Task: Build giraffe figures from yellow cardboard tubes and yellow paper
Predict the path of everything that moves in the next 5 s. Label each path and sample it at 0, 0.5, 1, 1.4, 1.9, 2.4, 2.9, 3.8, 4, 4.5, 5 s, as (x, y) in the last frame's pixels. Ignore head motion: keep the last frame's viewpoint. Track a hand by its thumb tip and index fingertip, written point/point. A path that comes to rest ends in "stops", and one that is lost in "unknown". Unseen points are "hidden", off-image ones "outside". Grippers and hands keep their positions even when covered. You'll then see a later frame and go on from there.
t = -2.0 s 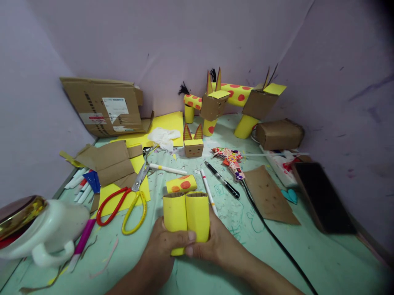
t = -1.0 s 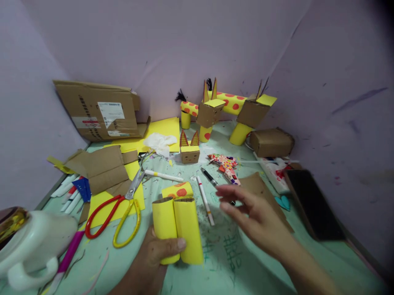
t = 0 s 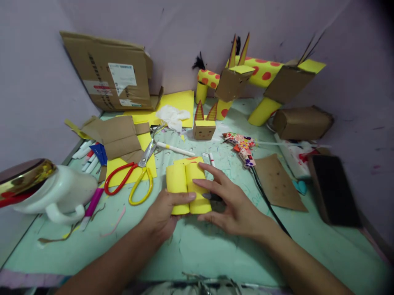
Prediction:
yellow cardboard tube: (177, 187) (178, 186) (177, 188) (177, 188) (176, 191) (179, 197) (182, 197) (185, 196) stops
yellow cardboard tube: (198, 188) (199, 187) (198, 188) (197, 188) (197, 191) (201, 196) (203, 197) stops
black pen: (213, 197) (219, 209) (218, 212) (217, 211) (220, 218) (255, 196) (283, 180) (260, 199) (258, 200) (267, 195) (261, 200)
left hand: (199, 196)/(198, 177) (197, 201)/(195, 179) (197, 204)/(195, 180) (196, 205)/(196, 182) (198, 207)/(197, 183) (205, 213)/(203, 190) (206, 210)/(204, 191) (206, 209)/(206, 196) (207, 210)/(206, 197) (207, 210)/(205, 193) (208, 208)/(207, 196)
right hand: (200, 225)/(194, 185) (202, 213)/(200, 201) (201, 212)/(199, 202) (201, 211)/(198, 202) (202, 242)/(196, 198) (250, 186)/(242, 171) (261, 172)/(233, 173) (218, 186)/(218, 193) (217, 186)/(216, 193) (223, 184)/(224, 192) (217, 191)/(218, 197)

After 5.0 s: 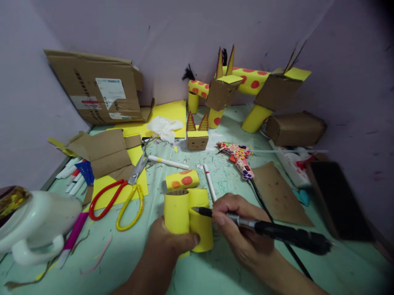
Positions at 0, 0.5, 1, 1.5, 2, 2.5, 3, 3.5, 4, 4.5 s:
yellow cardboard tube: (177, 219) (176, 220) (177, 220) (177, 220) (172, 219) (162, 217) (170, 224) (173, 225) stops
yellow cardboard tube: (201, 220) (200, 222) (200, 221) (201, 220) (196, 217) (187, 214) (195, 227) (198, 232) stops
black pen: (261, 227) (250, 234) (250, 227) (265, 220) (277, 208) (219, 189) (212, 180) stops
left hand: (203, 235)/(202, 218) (203, 236)/(199, 218) (203, 236)/(201, 217) (203, 235)/(201, 213) (197, 237)/(200, 210) (185, 232)/(191, 206) (194, 250)/(199, 216) (197, 252)/(199, 215) (197, 251)/(199, 217) (198, 254)/(202, 219)
right hand: (212, 215)/(213, 221) (203, 218)/(204, 227) (206, 211)/(208, 219) (218, 206)/(219, 215) (233, 191)/(231, 195) (229, 189)/(209, 174) (218, 203)/(208, 197) (211, 208)/(204, 204) stops

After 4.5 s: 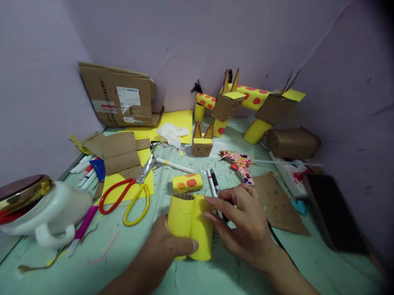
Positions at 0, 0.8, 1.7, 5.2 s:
yellow cardboard tube: (180, 222) (181, 225) (142, 168) (156, 163)
yellow cardboard tube: (202, 228) (202, 237) (209, 204) (232, 198)
scissors with red and yellow handles: (139, 182) (139, 182) (139, 182) (153, 203)
left hand: (202, 246)/(205, 218) (203, 250)/(206, 225) (153, 173)/(147, 167) (163, 209)/(167, 190)
right hand: (213, 208)/(206, 202) (200, 213)/(195, 211) (213, 206)/(203, 191) (227, 202)/(219, 188)

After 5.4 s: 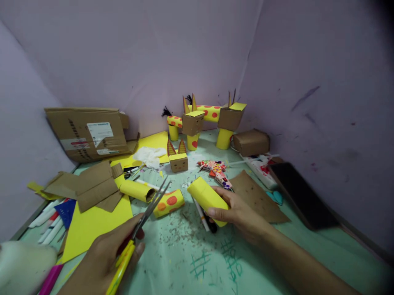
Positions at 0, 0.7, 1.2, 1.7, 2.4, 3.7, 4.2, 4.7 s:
yellow cardboard tube: (209, 201) (222, 185) (199, 201) (157, 199) (156, 201) (154, 196) (156, 194) (157, 195)
scissors with red and yellow handles: (135, 234) (154, 253) (170, 269) stops
right hand: (206, 211)/(200, 194) (219, 188)/(217, 179) (190, 206)/(187, 195) (166, 202)/(168, 171) (164, 199)/(167, 186) (166, 192)/(167, 182) stops

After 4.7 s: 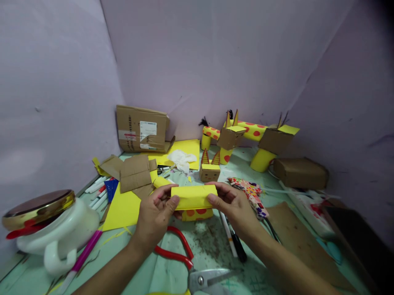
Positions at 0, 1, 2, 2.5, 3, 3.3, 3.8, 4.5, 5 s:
yellow cardboard tube: (163, 183) (163, 183) (163, 183) (163, 183) (163, 183) (166, 189) (166, 187) (189, 186) (192, 193)
yellow cardboard tube: (194, 197) (205, 183) (204, 178) (193, 191) (193, 187) (192, 189) (202, 178) (226, 162) (226, 161)
short yellow tube with orange spots: (196, 214) (196, 214) (200, 202) (202, 204) stops
left hand: (182, 194)/(178, 187) (175, 192)/(172, 190) (192, 211)/(183, 204) unknown
right hand: (207, 195)/(205, 186) (218, 180)/(214, 178) (220, 179)/(213, 176) (206, 192)/(206, 182) (204, 194)/(205, 180) (203, 195)/(204, 181) (215, 182)/(213, 174) (241, 165)/(238, 164) (243, 165)/(239, 163)

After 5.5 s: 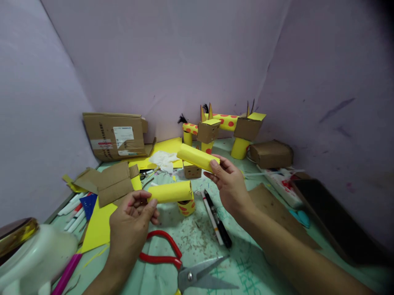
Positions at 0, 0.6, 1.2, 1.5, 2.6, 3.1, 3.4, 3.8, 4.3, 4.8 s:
yellow cardboard tube: (171, 193) (169, 192) (161, 206) (167, 204) (170, 204) (166, 202) (166, 202) (164, 202) stops
yellow cardboard tube: (199, 158) (191, 165) (206, 191) (201, 196) (200, 195) (197, 195) (197, 195) (196, 194) (197, 194) (194, 196)
left hand: (159, 198)/(149, 196) (153, 197)/(144, 197) (155, 206)/(159, 193) (166, 209)/(152, 180) (174, 217)/(172, 203) (171, 214)/(169, 205) (170, 214)/(168, 206) (170, 214)/(168, 206) stops
right hand: (212, 160)/(211, 157) (207, 166)/(206, 159) (204, 192)/(199, 173) (199, 205)/(190, 182) (199, 209)/(194, 197) (195, 211)/(189, 198) (194, 210)/(189, 196) (193, 209)/(188, 193) (197, 209)/(188, 193) (196, 210)/(187, 193)

